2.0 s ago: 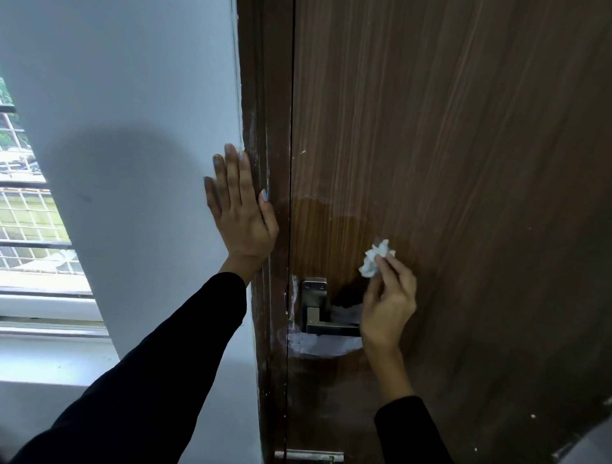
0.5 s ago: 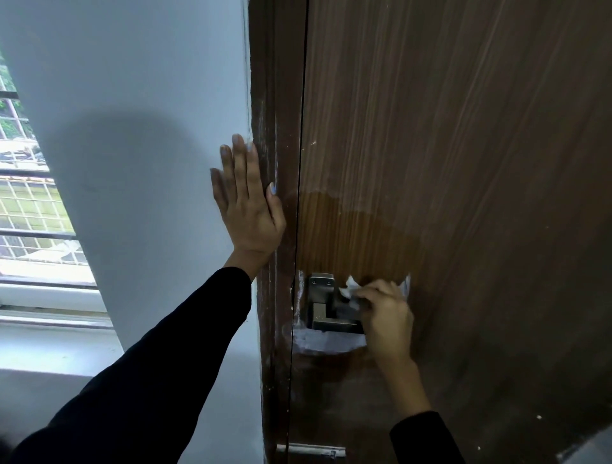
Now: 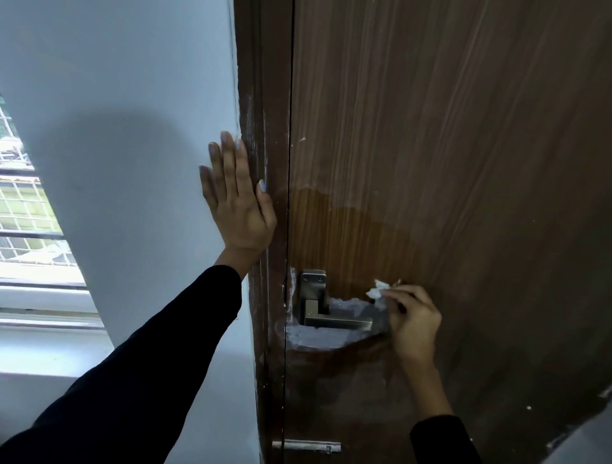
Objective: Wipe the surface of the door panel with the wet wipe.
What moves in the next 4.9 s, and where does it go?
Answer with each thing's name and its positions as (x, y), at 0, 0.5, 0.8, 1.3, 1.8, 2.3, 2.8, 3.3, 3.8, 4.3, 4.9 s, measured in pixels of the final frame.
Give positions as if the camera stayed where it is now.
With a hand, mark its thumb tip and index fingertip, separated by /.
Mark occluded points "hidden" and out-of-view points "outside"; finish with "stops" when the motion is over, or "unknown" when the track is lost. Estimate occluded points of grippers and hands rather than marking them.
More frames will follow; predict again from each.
crumpled white wet wipe: (380, 293) (393, 297) (380, 324) (380, 328) (347, 336) (363, 328) (360, 309) (347, 302) (334, 309) (334, 316) (349, 317)
right hand: (391, 302)/(384, 290) (401, 308)/(402, 298) (388, 338)/(385, 322) (381, 340)/(385, 327) (344, 379)/(349, 337) (364, 338)/(369, 330) (337, 344)/(345, 321) (326, 363)/(335, 322) (313, 389)/(322, 330) (318, 397)/(321, 334) (322, 389)/(339, 336)

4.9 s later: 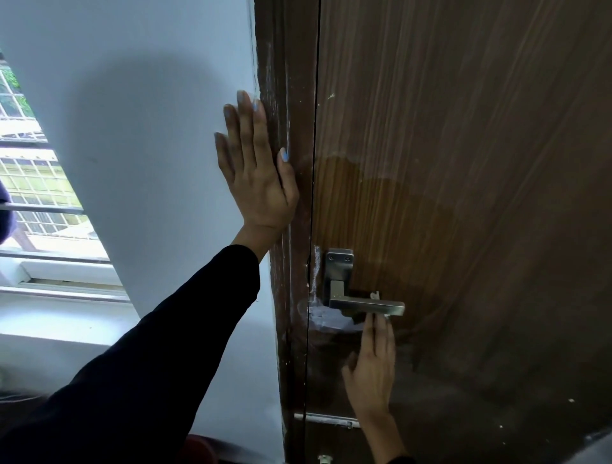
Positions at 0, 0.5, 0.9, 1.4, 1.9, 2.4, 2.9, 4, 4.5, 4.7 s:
crumpled white wet wipe: (376, 298) (370, 320) (369, 321) (381, 318) (320, 212) (313, 240) (314, 265) (317, 301) (308, 309) (326, 312)
left hand: (279, 144)/(254, 105) (280, 143)/(253, 103) (278, 144)/(252, 105) (279, 144)/(252, 102) (279, 148)/(255, 105) (284, 220)/(267, 181) (286, 239)/(272, 204) stops
right hand: (345, 371)/(364, 318) (332, 372)/(357, 324) (334, 367)/(360, 322) (355, 368)/(375, 318) (295, 272)/(314, 224) (284, 297)/(306, 249) (290, 319)/(310, 273) (288, 346)/(312, 306) (285, 364)/(303, 318) (299, 368)/(321, 320)

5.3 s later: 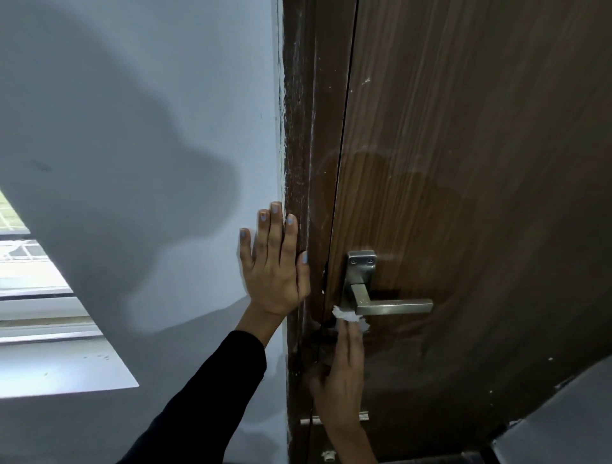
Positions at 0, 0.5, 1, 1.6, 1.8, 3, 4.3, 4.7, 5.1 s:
crumpled white wet wipe: (346, 315) (325, 323) (335, 329) (355, 319) (363, 324) (321, 328) (312, 252) (315, 211) (303, 351)
left hand: (302, 247)/(287, 210) (302, 248)/(287, 209) (302, 246)/(287, 209) (301, 247)/(286, 210) (301, 248)/(286, 211) (290, 249)/(283, 208) (285, 187)/(281, 136) stops
right hand: (315, 368)/(338, 322) (300, 381)/(320, 337) (307, 376)/(325, 333) (318, 362)/(346, 316) (318, 363)/(357, 323) (313, 347)/(316, 337) (312, 274)/(309, 254) (312, 229)/(314, 206) (301, 344)/(298, 325)

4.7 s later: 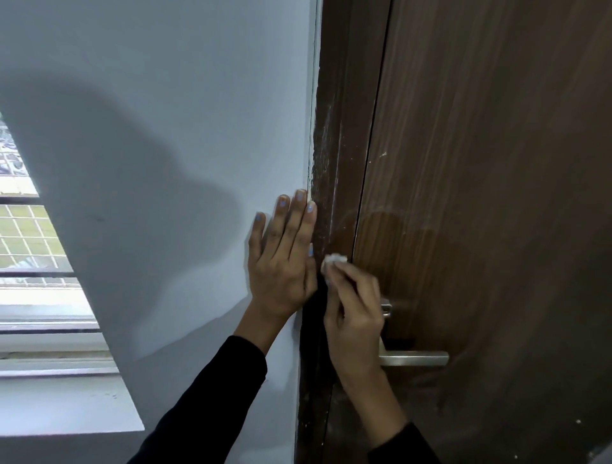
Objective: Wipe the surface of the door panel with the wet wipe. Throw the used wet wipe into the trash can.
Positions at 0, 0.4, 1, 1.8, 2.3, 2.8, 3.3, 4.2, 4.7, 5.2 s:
crumpled white wet wipe: (334, 262) (315, 401) (386, 222) (371, 264) (403, 301) (381, 223) (404, 369) (358, 385) (314, 413) outside
left hand: (307, 241)/(305, 198) (306, 241)/(304, 197) (304, 242)/(304, 198) (305, 243)/(304, 200) (306, 247)/(306, 205) (304, 248)/(304, 204) (306, 248)/(305, 208) (306, 250)/(305, 209) (303, 337)/(299, 297) outside
right hand: (331, 279)/(333, 258) (313, 392)/(310, 371) (398, 232)/(401, 217) (367, 282)/(370, 265) (401, 323)/(404, 304) (384, 246)/(383, 223) (400, 374)/(408, 363) (347, 414)/(355, 388) (314, 418)/(310, 413) outside

